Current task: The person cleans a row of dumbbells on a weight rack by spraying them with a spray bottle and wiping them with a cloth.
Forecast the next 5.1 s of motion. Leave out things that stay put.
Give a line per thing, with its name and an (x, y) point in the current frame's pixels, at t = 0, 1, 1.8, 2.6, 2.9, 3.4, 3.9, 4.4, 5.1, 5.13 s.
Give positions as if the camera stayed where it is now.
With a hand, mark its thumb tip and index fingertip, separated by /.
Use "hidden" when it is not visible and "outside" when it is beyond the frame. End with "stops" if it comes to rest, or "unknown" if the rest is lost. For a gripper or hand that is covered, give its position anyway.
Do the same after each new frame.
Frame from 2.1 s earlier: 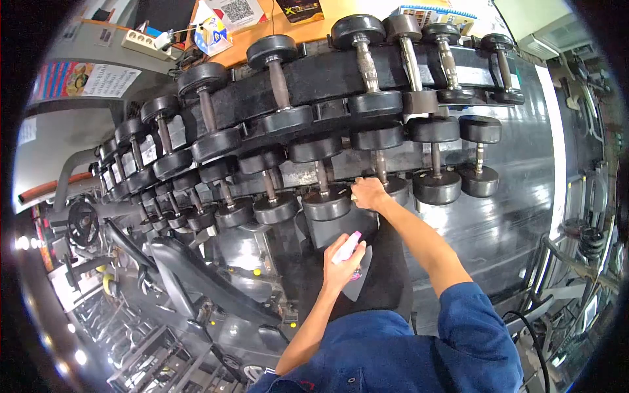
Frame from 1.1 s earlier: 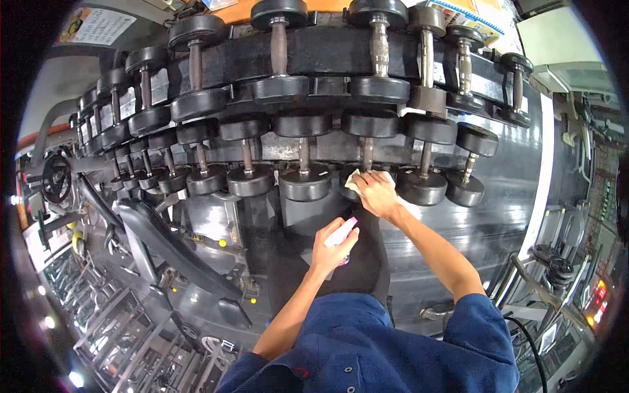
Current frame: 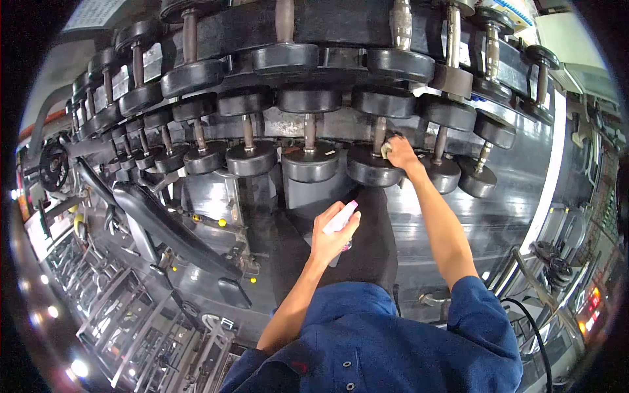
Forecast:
pink and white spray bottle: (341, 223) (310, 222) (325, 239) (353, 326) (342, 346) (357, 365) (378, 339) (392, 179) (383, 153) (383, 156)
beige cleaning cloth: (387, 148) (401, 174) (372, 188) (428, 224) (440, 255) (418, 320) (436, 273) (442, 181) (437, 135) (437, 129)
left hand: (357, 216)/(352, 218) (325, 213)/(319, 218) (344, 232)/(337, 234) (371, 317)/(364, 317) (356, 341)/(352, 340) (365, 360)/(363, 360) (390, 331)/(385, 333) (407, 161)/(400, 156) (395, 133)/(389, 137) (394, 137)/(389, 141)
right hand: (387, 149)/(387, 146) (402, 168)/(393, 157) (387, 183)/(381, 172) (432, 208)/(422, 211) (443, 242)/(434, 244) (425, 314)/(412, 311) (451, 269)/(439, 260) (457, 179)/(448, 174) (445, 132)/(437, 132) (441, 127)/(434, 125)

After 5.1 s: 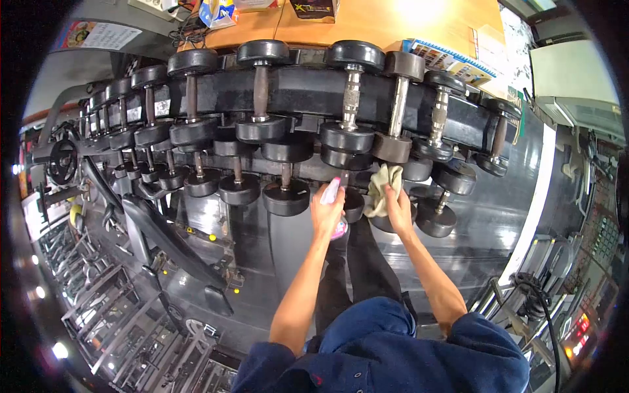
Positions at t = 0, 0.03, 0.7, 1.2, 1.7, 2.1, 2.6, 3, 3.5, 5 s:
pink and white spray bottle: (333, 202) (332, 205) (316, 253) (326, 260) (336, 263) (325, 263) (327, 254) (323, 251) (325, 253) (266, 304)
beige cleaning cloth: (381, 189) (381, 184) (349, 157) (349, 154) (360, 160) (364, 167) hidden hidden hidden (330, 314)
left hand: (343, 188)/(340, 189) (342, 191)/(340, 193) (324, 240)/(323, 242) (334, 247)/(334, 252) (347, 250)/(346, 257) (333, 250)/(332, 257) (337, 241)/(336, 248) (333, 237)/(332, 246) (335, 240)/(335, 246) (269, 295)/(271, 294)
right hand: (387, 187)/(384, 185) (383, 183)/(381, 180) (332, 163)/(324, 146) (313, 157)/(314, 148) (353, 162)/(362, 147) (355, 151)/(367, 148) (361, 123)/(366, 119) (354, 115)/(359, 110) (336, 149)/(334, 140) (331, 310)/(332, 298)

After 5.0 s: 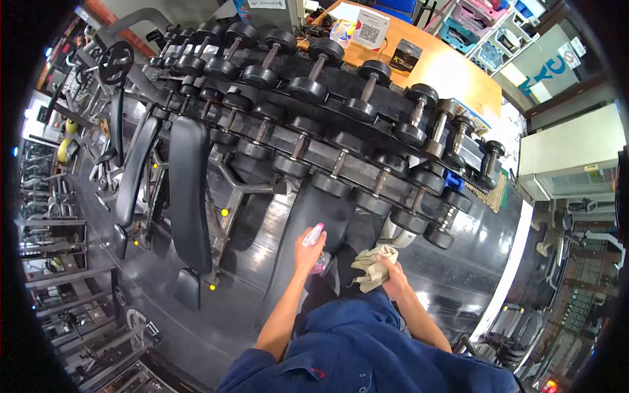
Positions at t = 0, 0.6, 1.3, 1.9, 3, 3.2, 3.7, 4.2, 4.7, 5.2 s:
pink and white spray bottle: (314, 246) (321, 198) (313, 208) (311, 224) (317, 226) (318, 226) (315, 222) (313, 213) (315, 200) (334, 162)
beige cleaning cloth: (372, 267) (379, 239) (358, 198) (327, 175) (336, 180) (335, 192) (342, 193) (322, 181) (321, 182) (368, 185)
left hand: (325, 233)/(323, 236) (328, 191)/(323, 193) (321, 198)/(318, 203) (317, 214)/(315, 222) (326, 216)/(322, 226) (327, 216)/(325, 223) (323, 214)/(321, 221) (321, 203)/(319, 210) (324, 192)/(322, 199) (342, 154)/(339, 159)
right hand: (380, 256)/(376, 252) (385, 229)/(381, 228) (353, 198)/(360, 189) (322, 193)/(315, 174) (335, 198)/(330, 177) (338, 183)/(346, 175) (338, 176)/(340, 184) (315, 170)/(320, 168) (317, 173)/(320, 167) (374, 177)/(375, 178)

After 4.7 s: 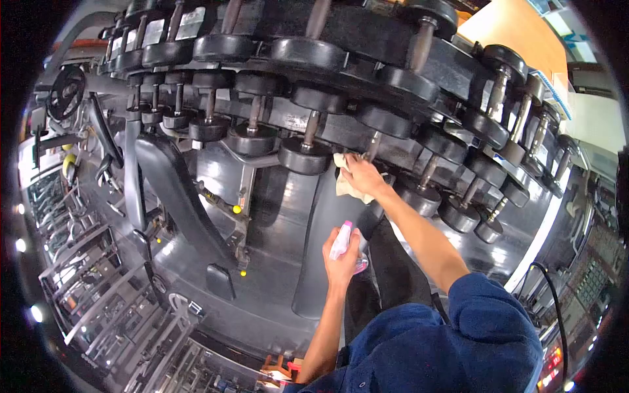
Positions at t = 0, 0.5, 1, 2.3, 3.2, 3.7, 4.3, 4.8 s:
pink and white spray bottle: (345, 246) (369, 177) (371, 150) (381, 228) (376, 243) (377, 236) (373, 296) (346, 361)
beige cleaning cloth: (349, 181) (416, 196) (434, 173) (380, 123) (402, 132) (397, 126) (388, 192) (388, 336)
left hand: (357, 231)/(355, 241) (382, 162)/(376, 170) (383, 137)/(376, 140) (394, 214)/(388, 224) (389, 228)/(383, 239) (391, 223)/(386, 229) (389, 282)/(384, 285) (355, 356)/(353, 352)
right hand: (342, 170)/(346, 158) (426, 187)/(425, 180) (447, 166)/(444, 162) (349, 109)/(350, 100) (402, 106)/(404, 103) (411, 106)/(411, 110) (410, 190)/(391, 187) (411, 329)/(389, 325)

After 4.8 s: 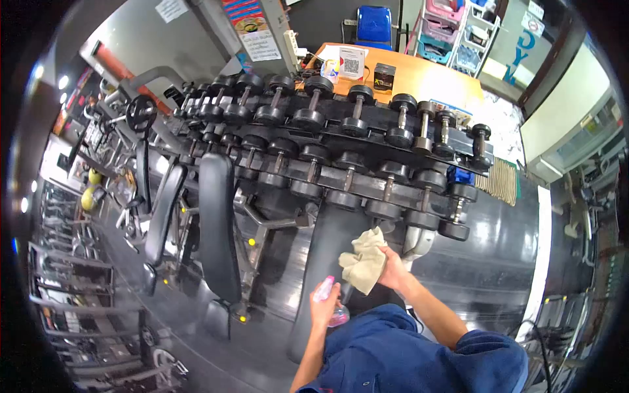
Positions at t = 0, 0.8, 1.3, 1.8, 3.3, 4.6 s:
pink and white spray bottle: (330, 299) (312, 278) (322, 277) (366, 232) (393, 146) (389, 163)
beige cleaning cloth: (364, 260) (349, 257) (364, 277) (421, 225) (459, 155) (399, 132)
left hand: (338, 285)/(336, 288) (319, 263)/(319, 269) (334, 266)/(331, 271) (379, 222)/(375, 227) (400, 137)/(394, 138) (398, 154)/(395, 161)
right hand: (379, 246)/(361, 246) (360, 247)/(344, 245) (375, 273)/(364, 273) (429, 224)/(419, 224) (470, 149)/(459, 151) (388, 136)/(384, 132)

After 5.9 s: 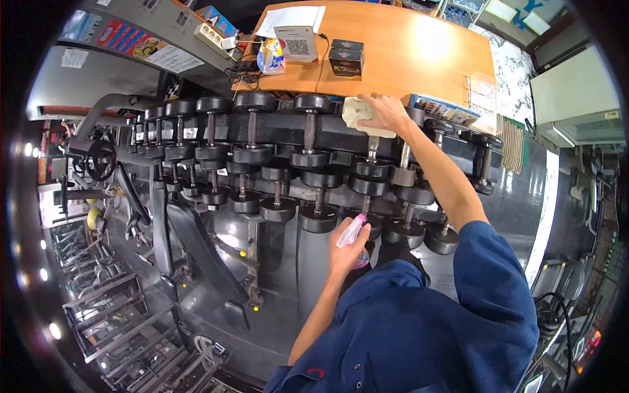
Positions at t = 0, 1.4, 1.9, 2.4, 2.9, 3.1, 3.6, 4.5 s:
pink and white spray bottle: (354, 239) (376, 256) (379, 258) (372, 265) (321, 308) (306, 318) (300, 311) (294, 273)
beige cleaning cloth: (362, 116) (381, 126) (376, 138) (369, 161) (372, 187) (376, 204) (358, 200) (322, 257)
left hand: (368, 225)/(363, 234) (390, 245)/(386, 249) (393, 247)/(388, 253) (386, 252)/(382, 255) (330, 300)/(329, 301) (312, 311)/(312, 312) (304, 301)/(304, 302) (304, 261)/(303, 264)
right hand: (360, 123)/(361, 99) (391, 152)/(381, 142) (384, 142)/(377, 127) (371, 168)/(365, 156) (377, 192)/(373, 176) (371, 191)/(376, 175) (359, 197)/(359, 185) (328, 256)/(328, 237)

